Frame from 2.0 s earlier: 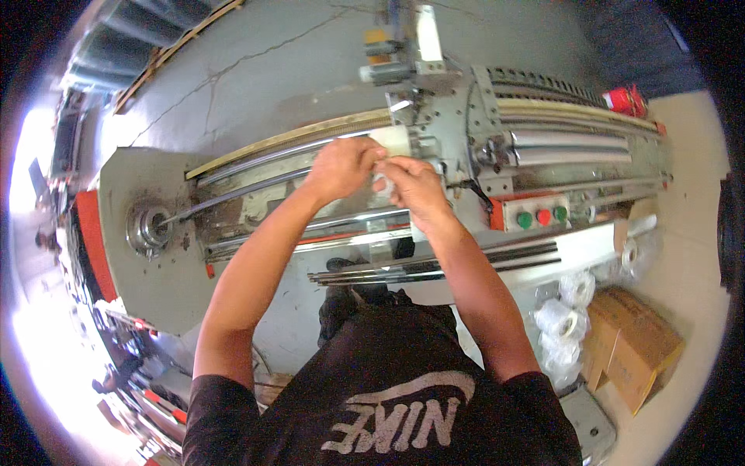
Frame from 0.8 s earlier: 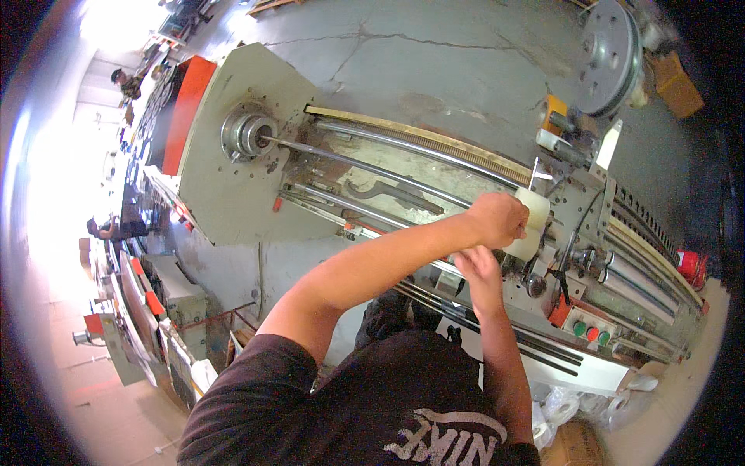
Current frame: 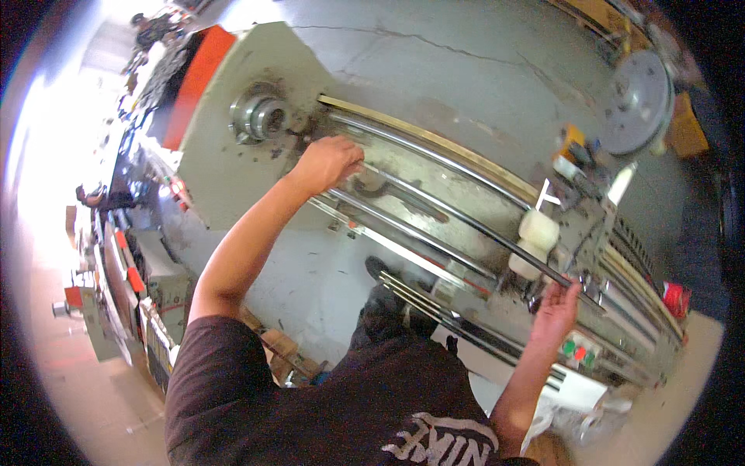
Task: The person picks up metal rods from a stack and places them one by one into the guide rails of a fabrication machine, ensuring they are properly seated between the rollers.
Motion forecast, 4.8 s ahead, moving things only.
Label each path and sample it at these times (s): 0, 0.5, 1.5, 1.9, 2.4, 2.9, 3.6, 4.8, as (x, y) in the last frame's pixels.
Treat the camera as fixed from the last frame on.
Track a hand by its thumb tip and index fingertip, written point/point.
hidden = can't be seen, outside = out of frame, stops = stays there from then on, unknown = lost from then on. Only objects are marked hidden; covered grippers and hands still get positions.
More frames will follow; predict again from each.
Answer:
long metal rod with grey wrapped section: (448, 211) (464, 334) (462, 336) (478, 347) stops
long metal rod with black section: hidden hidden (464, 329) (473, 345) (527, 328) (550, 273) (561, 263) (574, 276)
left hand: (357, 169)/(352, 159) (372, 298)/(370, 283) (387, 272)/(385, 282) (372, 294)/(370, 300) (425, 258)/(430, 259) (471, 224)/(469, 227) (467, 208)/(469, 205) (526, 194)/(525, 189)
right hand: (577, 288)/(569, 278) (574, 382)/(571, 376) (459, 341)/(466, 333) (447, 344)/(450, 335) (538, 316)/(539, 306) (558, 283)/(563, 270) (550, 268)/(558, 256) (546, 268)/(552, 256)

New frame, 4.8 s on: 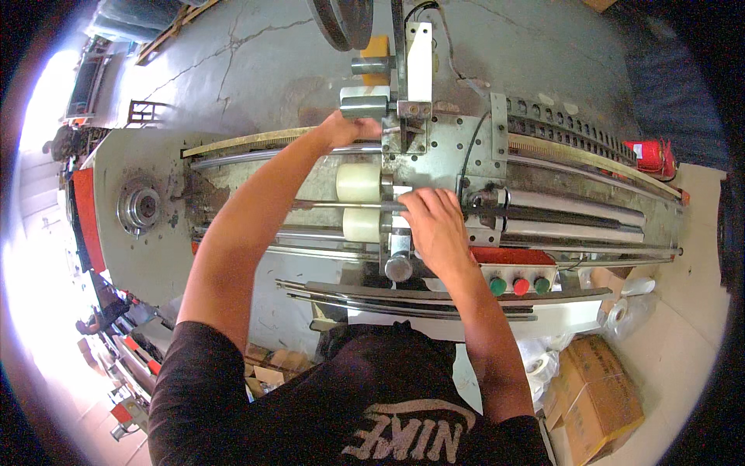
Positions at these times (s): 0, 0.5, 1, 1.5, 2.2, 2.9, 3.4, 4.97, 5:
long metal rod with black section: (448, 209) (432, 231) (441, 238) (439, 226) (426, 221) (426, 222) (427, 225) (450, 202) (448, 202)
thin strip of clear tape: hidden (339, 186) (361, 146) (364, 151) hidden hidden hidden hidden hidden
left hand: (376, 134)/(376, 129) (332, 207)/(335, 209) (345, 223)/(347, 219) (366, 232)/(341, 216) (354, 237)/(353, 213) (351, 227)/(348, 191) (358, 229)/(350, 195) (368, 232)/(371, 190) (368, 231)/(371, 191)
right hand: (407, 214)/(405, 198) (408, 239)/(404, 222) (407, 249)/(405, 233) (409, 234)/(406, 219) (410, 230)/(406, 212) (402, 230)/(406, 207) (360, 227)/(375, 220) (528, 296)/(544, 274) (528, 293)/(543, 271)

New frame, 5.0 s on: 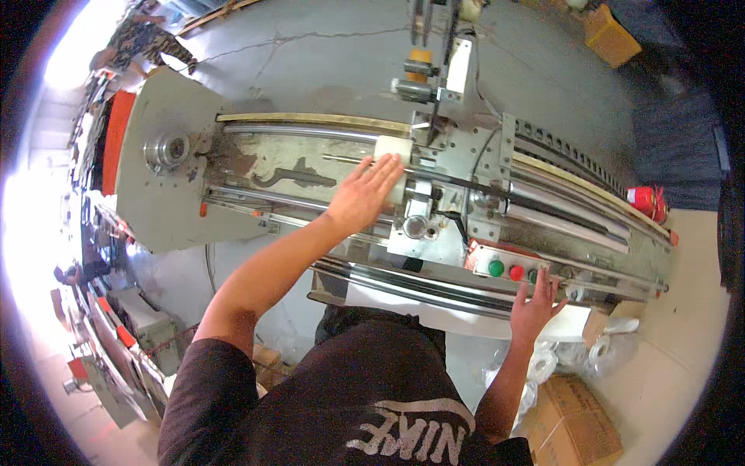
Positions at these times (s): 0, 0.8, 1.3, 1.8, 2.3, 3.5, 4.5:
long metal rod with black section: (463, 183) (426, 176) (359, 164) (301, 154) (297, 153) (284, 151) (274, 150)
left hand: (388, 204)/(400, 166) (379, 203)/(392, 163) (320, 186)/(328, 157) (230, 176)/(233, 145) (234, 175)/(235, 147) (221, 162)/(221, 137) (222, 167)/(223, 139)
right hand: (523, 287)/(538, 268) (395, 296)/(394, 278) (308, 273)/(309, 257) (267, 252)/(266, 227) (409, 175)/(440, 156) (400, 187)/(420, 160) (355, 177)/(373, 154)

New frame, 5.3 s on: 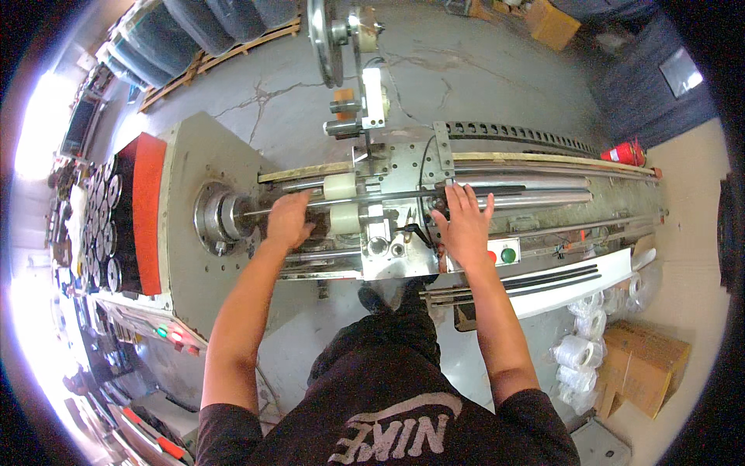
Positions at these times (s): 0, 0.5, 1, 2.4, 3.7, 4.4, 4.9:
long metal rod with black section: (384, 196) (398, 193) (382, 190) (310, 196) (321, 196) (333, 192) (326, 194)
left hand: (310, 225)/(308, 193) (296, 225)/(294, 194) (325, 219)/(326, 188) (323, 214)/(323, 187) (312, 213)/(309, 192) (286, 213)/(279, 195) (345, 208)/(343, 185)
right hand: (437, 212)/(451, 188) (413, 209)/(431, 184) (385, 210)/(402, 184) (381, 210)/(399, 179) (380, 212)/(400, 179) (385, 209)/(403, 177) (390, 211)/(408, 179)

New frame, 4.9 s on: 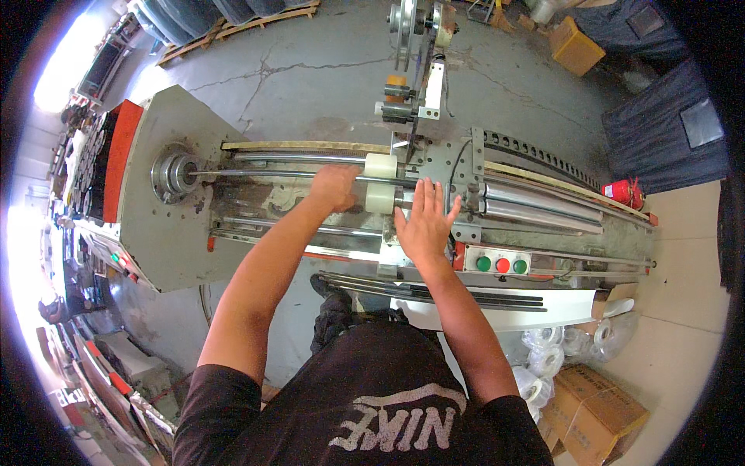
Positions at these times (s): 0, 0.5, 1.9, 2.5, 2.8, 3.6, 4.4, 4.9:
long metal rod with black section: (340, 176) (326, 180) (316, 181) (313, 180) (321, 181) stops
left hand: (351, 199)/(354, 175) (297, 194)/(297, 175) (372, 206)/(377, 186) (372, 200)/(379, 174) (373, 210)/(376, 177) (349, 294)/(345, 276) (401, 297)/(402, 284) (420, 247)/(417, 236)
right hand: (398, 210)/(424, 182) (407, 212)/(428, 185) (411, 146)/(407, 156) (419, 223)/(412, 233) (426, 287)/(420, 295) (459, 312)/(455, 311) (456, 279)/(461, 277) (464, 258)/(472, 257)

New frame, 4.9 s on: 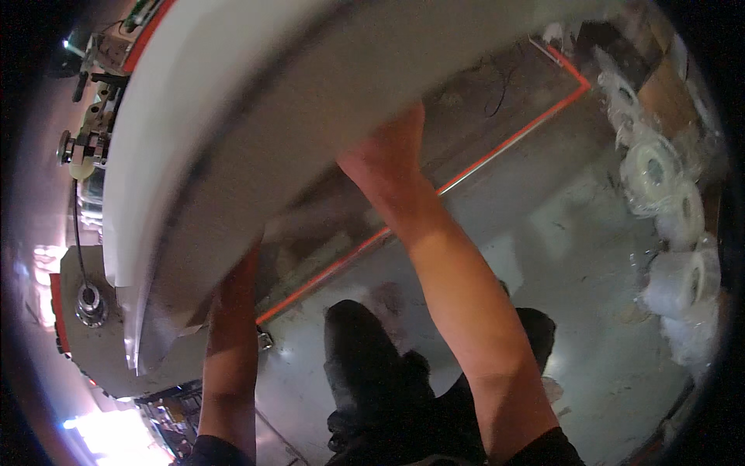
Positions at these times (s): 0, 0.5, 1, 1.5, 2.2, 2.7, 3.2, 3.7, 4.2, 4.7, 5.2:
small black sensor with cable: hidden (274, 102) (309, 100) (296, 105) (305, 104) (306, 106) (311, 102) (318, 101) (337, 105) hidden hidden
left hand: (245, 171)/(229, 161) (246, 140)/(221, 136) (265, 110)/(257, 89) (262, 110)/(256, 87) (266, 115)/(255, 91) (264, 112)/(254, 94) (270, 114)/(259, 94) (272, 111)/(259, 93) (271, 113)/(258, 94) (251, 172)/(227, 157) (383, 208)/(363, 187)
right hand: (317, 99)/(330, 79) (281, 123)/(286, 97) (302, 122)/(308, 91) (303, 125)/(299, 98) (311, 125)/(307, 95) (307, 127)/(306, 100) (305, 125)/(322, 96) (300, 126)/(332, 100) (295, 111)/(325, 91) (340, 116)/(367, 101) (455, 135)/(471, 126)

